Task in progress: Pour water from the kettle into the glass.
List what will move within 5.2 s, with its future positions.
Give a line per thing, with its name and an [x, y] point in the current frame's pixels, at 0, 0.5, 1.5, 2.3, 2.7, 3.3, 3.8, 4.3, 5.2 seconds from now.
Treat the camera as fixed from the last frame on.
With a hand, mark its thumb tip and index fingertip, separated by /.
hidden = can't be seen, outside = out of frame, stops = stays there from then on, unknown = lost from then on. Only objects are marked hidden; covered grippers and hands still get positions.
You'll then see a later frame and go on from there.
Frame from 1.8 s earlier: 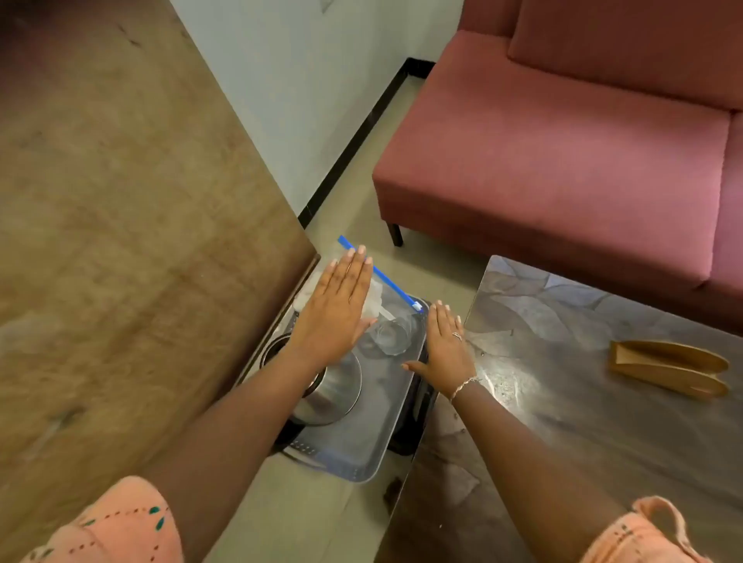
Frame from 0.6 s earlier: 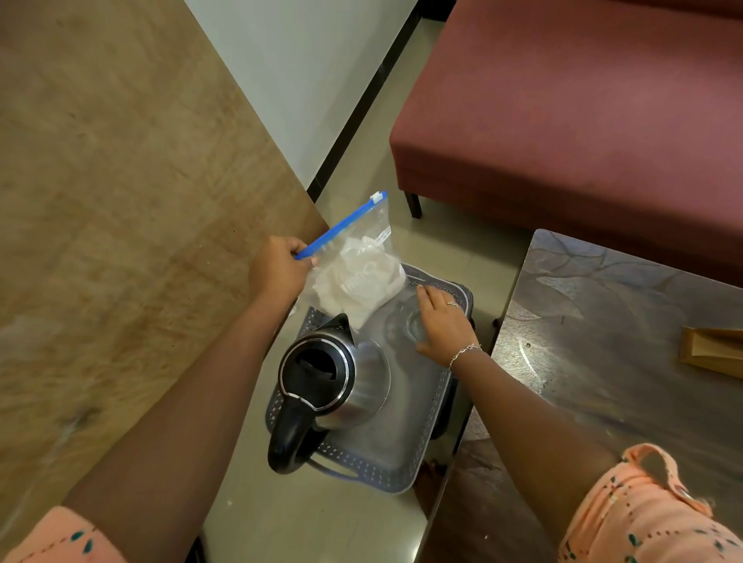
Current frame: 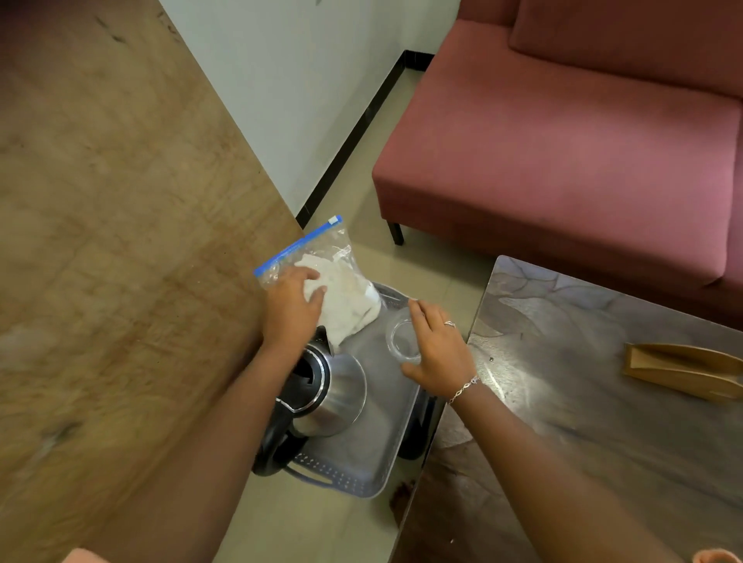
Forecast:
steel electric kettle with black handle: [316, 392] [316, 392] [316, 392] [318, 389] [334, 395] [530, 484] outside outside outside
clear drinking glass: [405, 338] [459, 385] [488, 472] [535, 496] [618, 534] outside outside outside outside
clear zip bag with blue seal: [327, 282] outside stops
left hand: [321, 287]/[315, 276] [457, 391]/[439, 373] [308, 418]/[267, 404] [290, 452]/[283, 432] [291, 459]/[280, 433] [420, 516]/outside unknown
right hand: [401, 364]/[411, 299] [440, 420]/[467, 331] [458, 537]/[496, 412] outside/[536, 434] outside/[631, 456] outside outside outside outside

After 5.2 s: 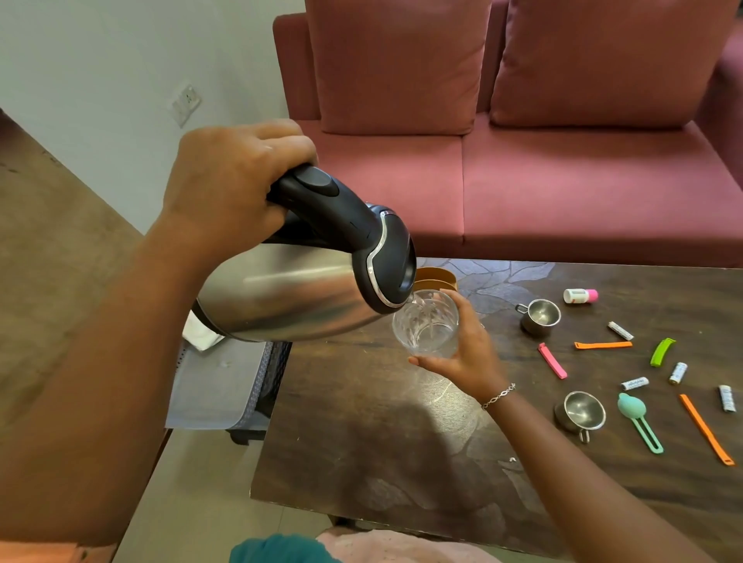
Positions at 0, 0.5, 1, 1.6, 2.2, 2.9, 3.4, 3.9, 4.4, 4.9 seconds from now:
steel electric kettle with black handle: [304, 273] [298, 263] [299, 267] [297, 266] [300, 263] [303, 263] [300, 262] [305, 255] [309, 246] [311, 244]
clear drinking glass: [426, 323] [426, 327] [430, 332] [432, 340] [443, 344] [451, 350] stops
left hand: [289, 179]/[304, 172] [284, 164]/[296, 154] [283, 171]/[296, 161] [276, 161]/[292, 155] [283, 149]/[290, 138] [296, 141]/[301, 132] [315, 140]/[299, 125] [317, 131]/[299, 116] stops
right hand: [407, 358]/[436, 292] [408, 364]/[437, 297] [410, 368]/[441, 302] [413, 376]/[441, 310] [423, 382]/[452, 314] [431, 388]/[461, 320] stops

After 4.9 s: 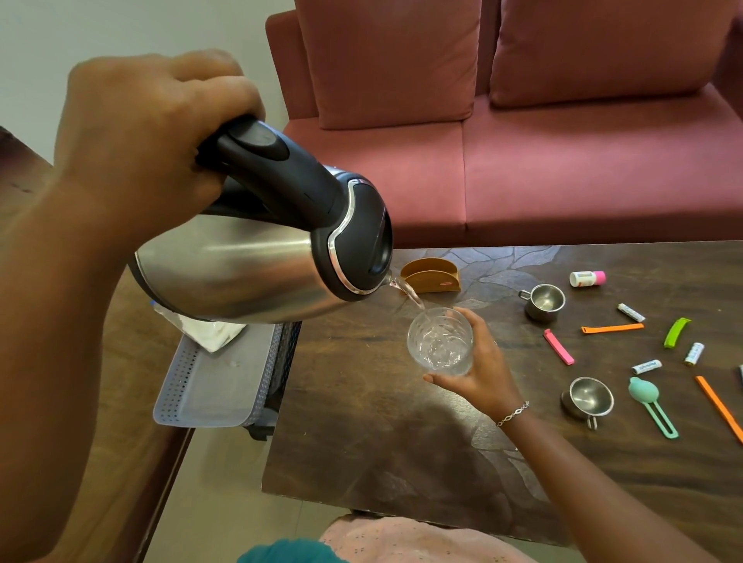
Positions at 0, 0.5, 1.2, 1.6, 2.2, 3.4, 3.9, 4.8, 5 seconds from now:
steel electric kettle with black handle: [262, 245] [256, 247] [251, 250] [252, 243] [257, 235] [267, 264] [241, 315] [181, 346] [181, 343]
clear drinking glass: [440, 340] [441, 345] [436, 347] [436, 345] [442, 341] [421, 333] [375, 329] [250, 312] [235, 309]
left hand: [246, 132]/[245, 114] [238, 139]/[240, 116] [238, 144]/[237, 116] [241, 137]/[246, 114] [246, 136]/[257, 118] [201, 161]/[220, 150] [173, 248]/[177, 230] [122, 361]/[109, 340] [138, 363]/[118, 348]
right hand: [421, 379]/[451, 310] [421, 383]/[452, 314] [416, 385]/[446, 316] [417, 382]/[447, 315] [422, 378]/[452, 312] [401, 371]/[431, 303] [355, 369]/[382, 298] [230, 348]/[258, 284] [216, 346]/[240, 285]

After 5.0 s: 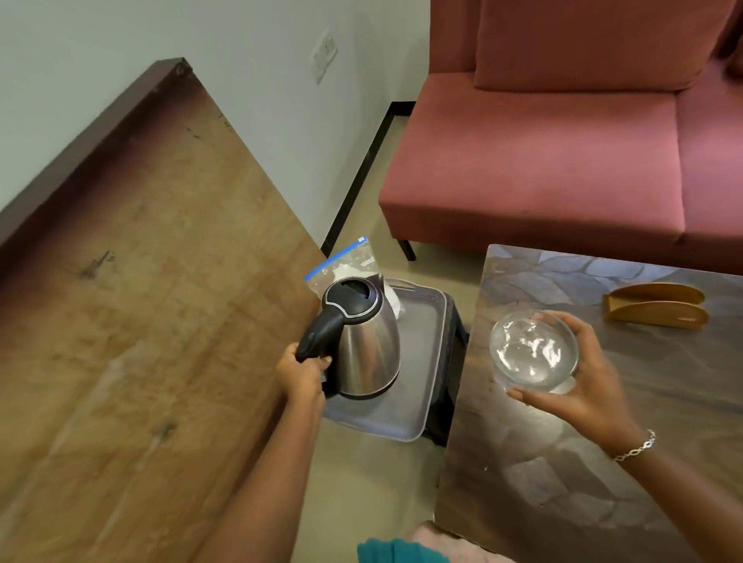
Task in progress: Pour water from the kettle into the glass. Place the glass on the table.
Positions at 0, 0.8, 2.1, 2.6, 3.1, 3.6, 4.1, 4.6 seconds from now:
steel electric kettle with black handle: [359, 339] [353, 354] [351, 367] stops
clear drinking glass: [533, 351] [528, 346] [586, 370] [689, 382] outside outside outside outside
left hand: [331, 364]/[318, 346] [340, 385]/[325, 379] [615, 368]/[606, 375] outside/[741, 390] outside outside outside/[716, 320] [671, 375]/[662, 316]
right hand: [508, 398]/[533, 315] [479, 391]/[511, 305] [605, 415]/[645, 334] outside outside outside outside [736, 348]/outside

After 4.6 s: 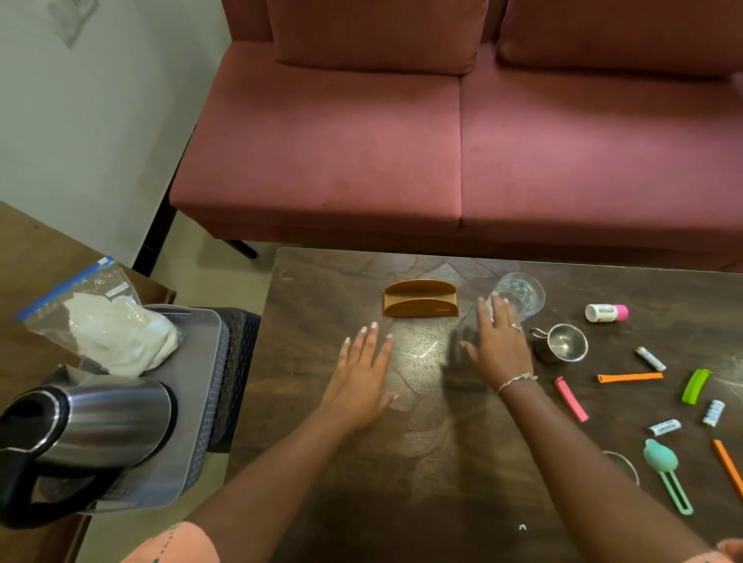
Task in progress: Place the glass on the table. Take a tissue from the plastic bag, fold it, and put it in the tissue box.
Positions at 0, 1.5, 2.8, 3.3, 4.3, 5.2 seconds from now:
clear zip bag with blue seal: [107, 324] [115, 322] [185, 375] [296, 417] [347, 374] [351, 378]
left hand: [396, 386]/[387, 326] [73, 298]/[55, 280] [103, 344]/[109, 335] [294, 373]/[278, 374] [244, 320]/[264, 319] [270, 356]/[299, 357]
right hand: [459, 342]/[480, 298] [153, 382]/[167, 330] [211, 332]/[182, 340] [301, 371]/[301, 380] [358, 244]/[366, 270] [358, 227]/[357, 260]

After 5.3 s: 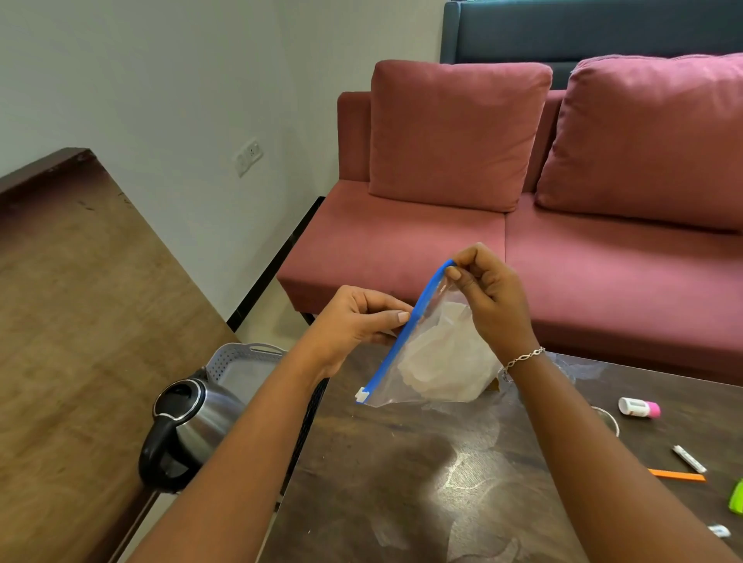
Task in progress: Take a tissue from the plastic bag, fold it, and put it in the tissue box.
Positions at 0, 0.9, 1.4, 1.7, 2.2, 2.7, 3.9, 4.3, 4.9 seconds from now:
clear zip bag with blue seal: [437, 345] [431, 362] [425, 363] [405, 358] [417, 355] [417, 341] [409, 374] [396, 376] [382, 517]
white tissue sheet: hidden hidden hidden hidden hidden hidden [417, 300] [502, 293] [483, 322]
left hand: [406, 317]/[422, 314] [427, 319]/[429, 317] [396, 318]/[403, 324] [392, 321]/[397, 323] [378, 350]/[395, 330] [382, 351]/[404, 309] [372, 358]/[370, 320] [366, 365]/[370, 347] [356, 479]/[360, 483]
right hand: [447, 267]/[450, 272] [428, 279]/[424, 286] [423, 291]/[420, 278] [405, 326]/[407, 320] [441, 330]/[421, 335] [414, 364]/[429, 349] [466, 256]/[471, 267] [513, 236]/[512, 238] [495, 281]/[497, 280]

